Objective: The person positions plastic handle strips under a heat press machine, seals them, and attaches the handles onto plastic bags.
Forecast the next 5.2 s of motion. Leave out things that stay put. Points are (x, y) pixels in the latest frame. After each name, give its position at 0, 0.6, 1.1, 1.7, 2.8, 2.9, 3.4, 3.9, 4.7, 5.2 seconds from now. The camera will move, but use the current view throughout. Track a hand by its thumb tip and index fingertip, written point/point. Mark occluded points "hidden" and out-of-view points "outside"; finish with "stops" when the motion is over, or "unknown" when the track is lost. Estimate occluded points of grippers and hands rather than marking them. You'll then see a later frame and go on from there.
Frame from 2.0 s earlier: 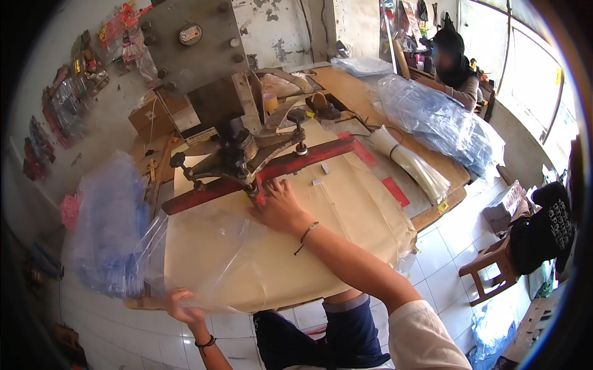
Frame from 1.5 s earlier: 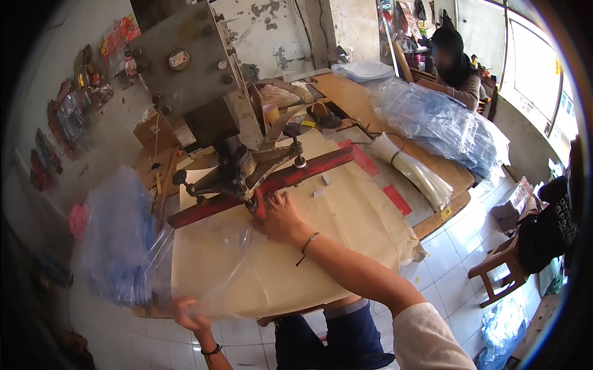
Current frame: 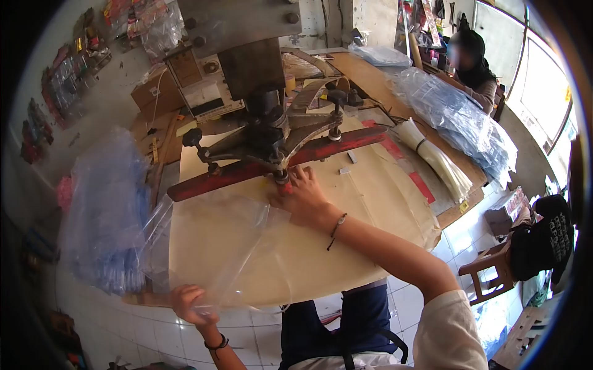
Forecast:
clear plastic bag with handle: (209, 252) (215, 246) (217, 249) (213, 249) (208, 278) (213, 273) (276, 267) (297, 269) (317, 265) (321, 272)
left hand: (213, 313)/(197, 292) (215, 316)/(197, 292) (215, 315)/(197, 293) (222, 302)/(203, 291) (81, 286)/(80, 252) (108, 279)/(92, 243) (209, 251)/(203, 251) (233, 240)/(224, 239) (248, 228)/(251, 217) (267, 244)/(261, 237)
right hand: (275, 205)/(273, 181) (272, 201)/(277, 178) (270, 199)/(274, 176) (282, 203)/(278, 178) (314, 172)/(291, 111) (305, 191)/(278, 142) (324, 227)/(312, 213) (342, 213)/(345, 202) (341, 202)/(335, 196) (341, 210)/(334, 204)

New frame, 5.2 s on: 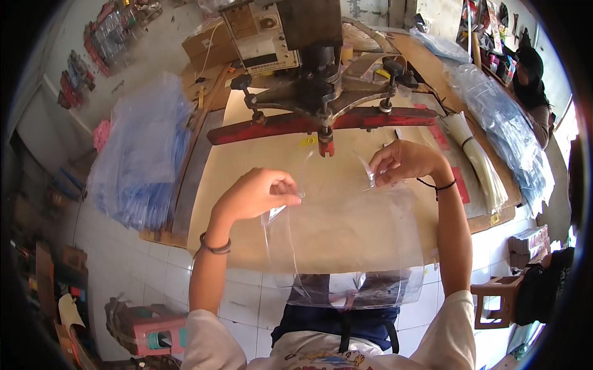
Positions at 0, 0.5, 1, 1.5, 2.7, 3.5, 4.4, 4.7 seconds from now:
clear plastic bag with handle: (343, 242) (344, 241) (336, 244) (333, 242) (339, 246) (340, 249) (339, 255) (321, 265)
left hand: (296, 201)/(293, 194) (274, 233)/(294, 176) (273, 194)/(281, 177) (271, 196)/(279, 179) (303, 204)/(305, 206) (311, 197)/(316, 202) (307, 201)/(310, 206) (299, 205)/(298, 205)
right hand: (378, 185)/(373, 177) (379, 178)/(374, 168) (405, 148)/(389, 150) (385, 176)/(382, 171) (385, 196)/(381, 186) (380, 196)/(382, 194) (379, 196)/(382, 197) (378, 229)/(381, 224)

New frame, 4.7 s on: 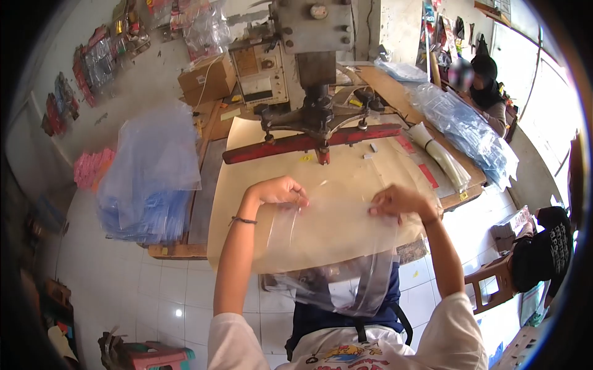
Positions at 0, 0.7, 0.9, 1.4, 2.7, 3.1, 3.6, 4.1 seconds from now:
clear plastic bag with handle: (332, 252) (365, 287) (356, 256) (365, 228) (370, 237) (365, 239) (359, 237) (348, 241)
left hand: (308, 203)/(305, 207) (368, 262)/(360, 235) outside/(349, 360) (355, 303)/(354, 292) (326, 297)/(332, 291) (328, 304)/(332, 300) (321, 300)/(322, 294) (310, 290)/(293, 268)
right hand: (371, 213)/(372, 211) (365, 272)/(359, 262) (422, 242)/(406, 243) (427, 266)/(418, 263) (422, 278)/(420, 267) (420, 279)/(418, 264) (417, 278)/(416, 255) (410, 268)/(415, 244)

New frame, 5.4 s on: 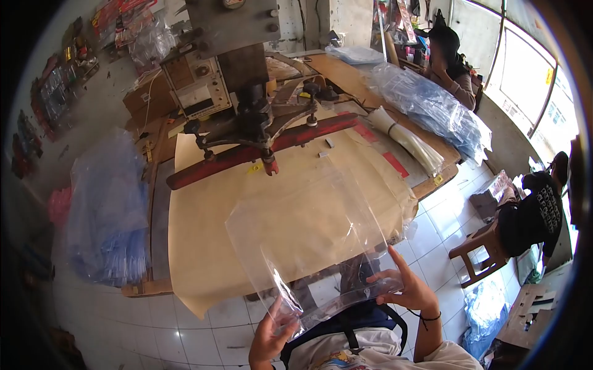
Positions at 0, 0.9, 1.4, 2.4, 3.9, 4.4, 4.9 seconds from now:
left hand: (296, 324)/(278, 294) (283, 318)/(268, 292) (284, 316)/(258, 291) (319, 354)/(323, 331) (247, 225)/(241, 210) (247, 223)/(239, 217) (237, 220)/(239, 205)
right hand: (378, 300)/(391, 245) (379, 298)/(374, 275) (381, 292)/(379, 265) (394, 235)/(392, 208) (323, 191)/(320, 179) (327, 188)/(321, 178) (327, 182)/(323, 174)

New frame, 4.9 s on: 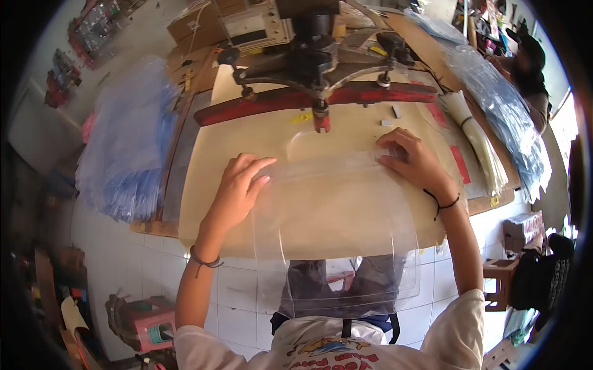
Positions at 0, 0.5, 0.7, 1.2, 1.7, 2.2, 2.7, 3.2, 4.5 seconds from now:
clear plastic bag with handle: (335, 231) (334, 237) (334, 239) (330, 248) (331, 249) (331, 243) (327, 232) (317, 263) (317, 228)
left hand: (266, 177)/(272, 160) (274, 183)/(270, 170) (273, 187)/(267, 184) (264, 199)/(267, 188) (262, 207)/(267, 184) (262, 192)/(268, 178) (248, 200)/(253, 176) (242, 264)/(230, 251) (258, 180)/(253, 194)
right hand: (384, 160)/(382, 148) (383, 167)/(380, 149) (386, 170)/(387, 158) (392, 194)/(394, 185) (392, 189)/(390, 166) (392, 180)/(384, 162) (416, 174)/(409, 169) (408, 261)/(411, 222) (383, 163)/(388, 186)

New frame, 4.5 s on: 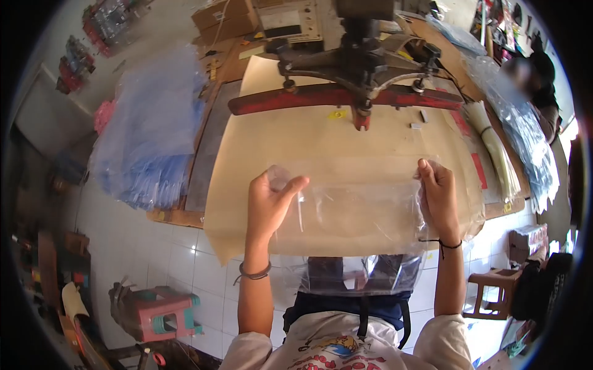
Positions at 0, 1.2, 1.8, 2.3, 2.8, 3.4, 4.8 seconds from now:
clear plastic bag with handle: (354, 222) (346, 256) (330, 343) (285, 311) (264, 198) (268, 221) (309, 176)
left hand: (299, 173)/(291, 187) (269, 196)/(276, 201) (346, 310)/(316, 294) outside (236, 284)/(268, 263) (246, 286)/(251, 267) (255, 165)/(253, 138)
right hand: (417, 164)/(418, 185) (433, 194)/(417, 214) (428, 317)/(434, 261) (443, 266)/(406, 247) (368, 222)/(358, 215) (349, 205)/(342, 195) (378, 124)/(375, 114)

